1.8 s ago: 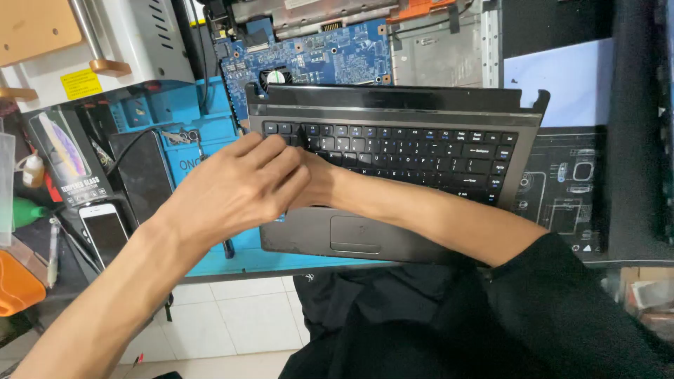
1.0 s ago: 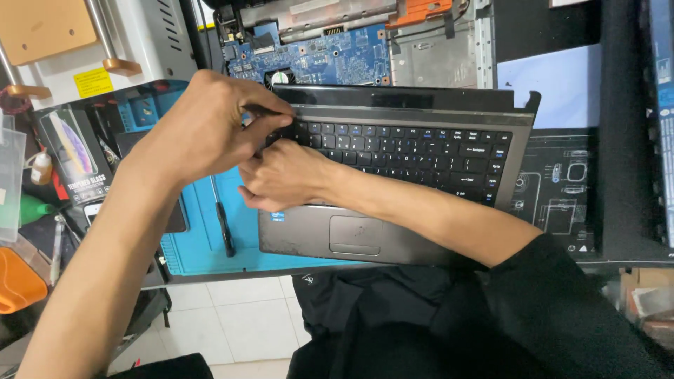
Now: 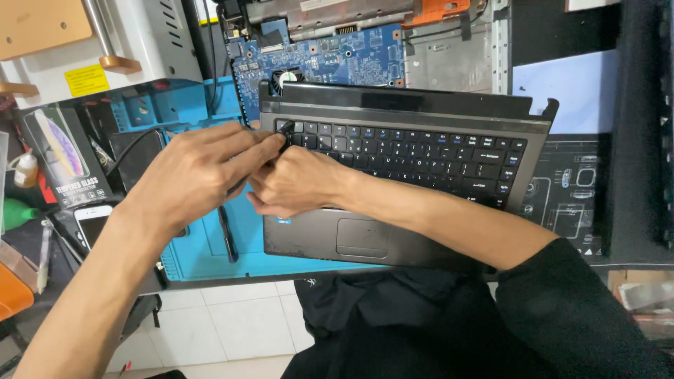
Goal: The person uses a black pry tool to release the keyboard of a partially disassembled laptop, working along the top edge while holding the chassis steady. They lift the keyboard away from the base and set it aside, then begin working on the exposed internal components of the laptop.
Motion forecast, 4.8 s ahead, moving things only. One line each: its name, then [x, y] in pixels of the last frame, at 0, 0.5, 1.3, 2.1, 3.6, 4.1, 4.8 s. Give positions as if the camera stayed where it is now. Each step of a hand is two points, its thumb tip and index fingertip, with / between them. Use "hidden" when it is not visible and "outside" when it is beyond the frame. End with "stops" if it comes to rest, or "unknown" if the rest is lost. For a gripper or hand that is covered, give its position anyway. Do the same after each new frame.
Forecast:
black pry tool: [282, 134] [237, 143] [238, 218] [309, 214] [246, 221] [282, 215] [237, 198]
left hand: [247, 170]/[274, 137] [264, 142]/[267, 123] [252, 203]/[251, 202] [293, 215]/[292, 193] [250, 219]/[241, 216] [280, 214]/[273, 211] [255, 184]/[251, 197]
right hand: [256, 200]/[281, 184] [315, 283]/[295, 267] [533, 139]/[554, 144] [525, 134]/[552, 149] [529, 124]/[549, 126] [527, 128]/[546, 128] [526, 126]/[545, 130]

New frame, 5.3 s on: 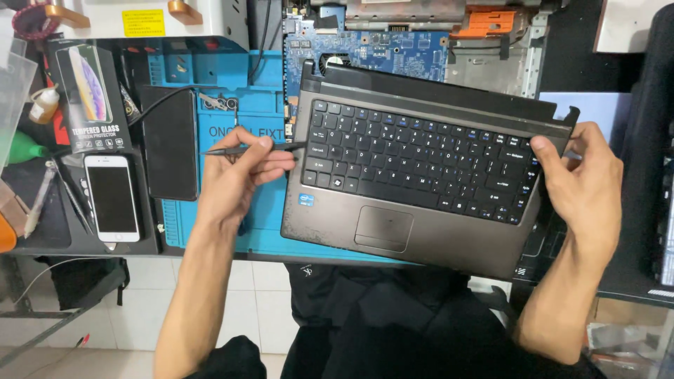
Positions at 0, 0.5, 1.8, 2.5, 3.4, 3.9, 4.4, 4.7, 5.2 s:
laptop top case with keyboard: [418, 172] [420, 171] [422, 172] [420, 170] [418, 168] [419, 167] [414, 164] stops
black pry tool: [255, 148] [254, 148] [335, 192] [249, 155] [259, 128] [260, 113] [257, 129] [259, 134] [257, 140]
left hand: [265, 139]/[263, 149] [267, 143]/[255, 148] [320, 191]/[324, 170] [269, 146]/[272, 152] [277, 117]/[283, 122] [276, 107]/[283, 115] [275, 121]/[282, 122] [272, 125]/[279, 125] [274, 132]/[279, 133]
right hand: [538, 140]/[558, 143] [539, 139]/[560, 142] [339, 176]/[346, 88] [339, 178]/[344, 89] [344, 179]/[335, 95] [336, 180]/[326, 97] [308, 174]/[285, 111] [294, 160]/[268, 101] [290, 158]/[271, 105]

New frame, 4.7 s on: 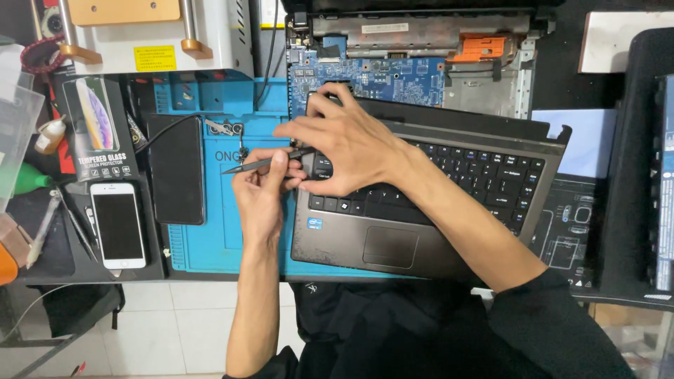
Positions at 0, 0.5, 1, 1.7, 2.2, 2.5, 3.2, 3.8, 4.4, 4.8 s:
black pry tool: [268, 162] [267, 169] [265, 160] [270, 162] [283, 164] [298, 162] [301, 158] [294, 146] [298, 132] [304, 136]
left hand: [281, 154]/[287, 153] [283, 160]/[288, 161] [279, 153]/[289, 155] [285, 154]/[283, 153] [271, 167]/[268, 164] [284, 167]/[278, 169] [298, 162]/[288, 174] [290, 150]/[279, 156] [292, 140]/[282, 142] [286, 144]/[290, 142]
right hand: [305, 189]/[280, 134] [302, 186]/[283, 137] [313, 181]/[291, 151] [312, 179]/[301, 157] [317, 174]/[302, 159] [337, 148]/[326, 138] [354, 131]/[369, 89] stops

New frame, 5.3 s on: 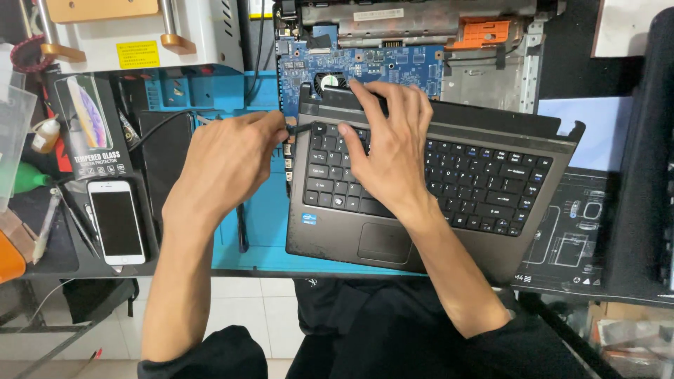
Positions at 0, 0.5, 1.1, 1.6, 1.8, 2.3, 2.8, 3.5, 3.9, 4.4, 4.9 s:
black pry tool: [290, 131] [292, 127] [297, 126] [301, 125] [317, 135] [324, 139] [322, 143] [321, 142] [321, 139] stops
left hand: [281, 132]/[274, 132] [283, 131]/[277, 127] [287, 127]/[278, 125] [273, 151]/[278, 133] [286, 161]/[294, 131] [300, 169]/[308, 128] [304, 175]/[308, 130] [307, 175]/[307, 132] [309, 175]/[307, 131] [298, 168]/[309, 130] [297, 171]/[315, 133]

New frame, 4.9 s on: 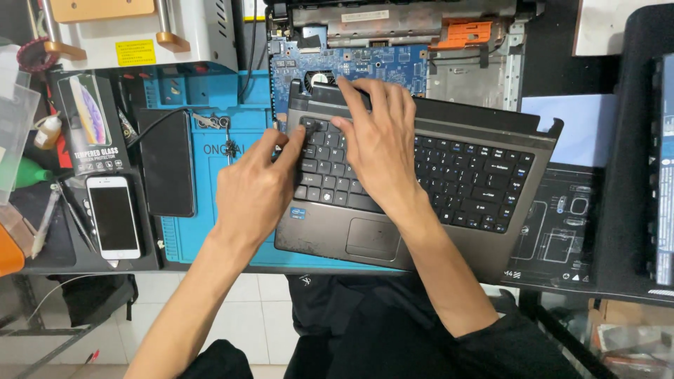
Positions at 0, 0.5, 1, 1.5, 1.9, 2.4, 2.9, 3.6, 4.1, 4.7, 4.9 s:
black pry tool: [307, 132] [317, 133] [322, 133] [336, 133] [319, 134] [342, 137] [336, 131] [352, 138] [356, 141] [352, 136] [351, 135]
left hand: [284, 166]/[301, 128] [303, 171]/[307, 126] [301, 162]/[315, 125] [319, 168]/[326, 126] [293, 168]/[309, 128] [325, 174]/[332, 136] [313, 163]/[331, 128] [332, 178]/[341, 137] [335, 175]/[341, 141] [319, 134]/[323, 139] [318, 134]/[321, 135]
right hand: [338, 120]/[342, 79] [344, 131]/[341, 80] [362, 132]/[344, 81] [363, 124]/[346, 76] [365, 125]/[347, 82] [370, 133]/[349, 89] [374, 131]/[356, 91] [373, 132]/[371, 91] [380, 129]/[369, 96] [374, 142]/[374, 101] [369, 151]/[373, 102]

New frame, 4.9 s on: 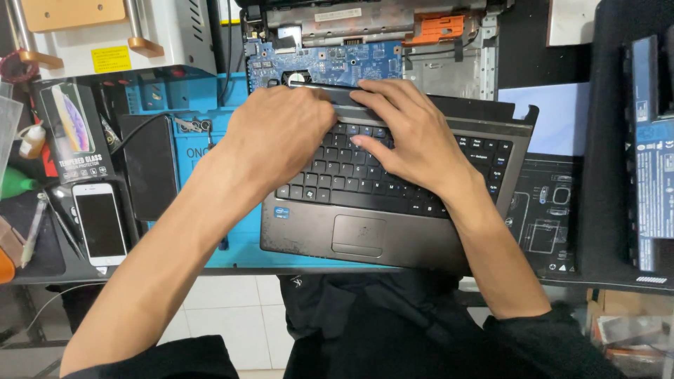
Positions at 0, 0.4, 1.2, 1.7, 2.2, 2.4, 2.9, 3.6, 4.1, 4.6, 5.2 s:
laptop top case with keyboard: [393, 177] [392, 174] [381, 177] [382, 176] [385, 175] [384, 175] [386, 175] [384, 176] [383, 175] [383, 175] [379, 179]
black pry tool: [337, 129] [333, 126] [367, 135] [375, 134] [376, 127] [378, 123] [377, 128] [376, 130] [379, 131] [378, 131] [387, 136]
left hand: [304, 129]/[307, 130] [296, 157]/[314, 129] [329, 182]/[354, 130] [341, 182]/[363, 131] [332, 156]/[359, 123] [333, 141]/[354, 127] [332, 162]/[359, 120] [340, 164]/[352, 141] [347, 166]/[363, 125] [340, 164]/[366, 120] [352, 173]/[374, 129]
right hand: [356, 144]/[356, 95] [361, 142]/[357, 91] [401, 145]/[393, 86] [420, 138]/[408, 85] [421, 136]/[413, 84] [420, 135]/[412, 84] [423, 134]/[415, 86] [426, 130]/[415, 91] [425, 128]/[414, 91] [421, 132]/[414, 92] [464, 102]/[467, 88]

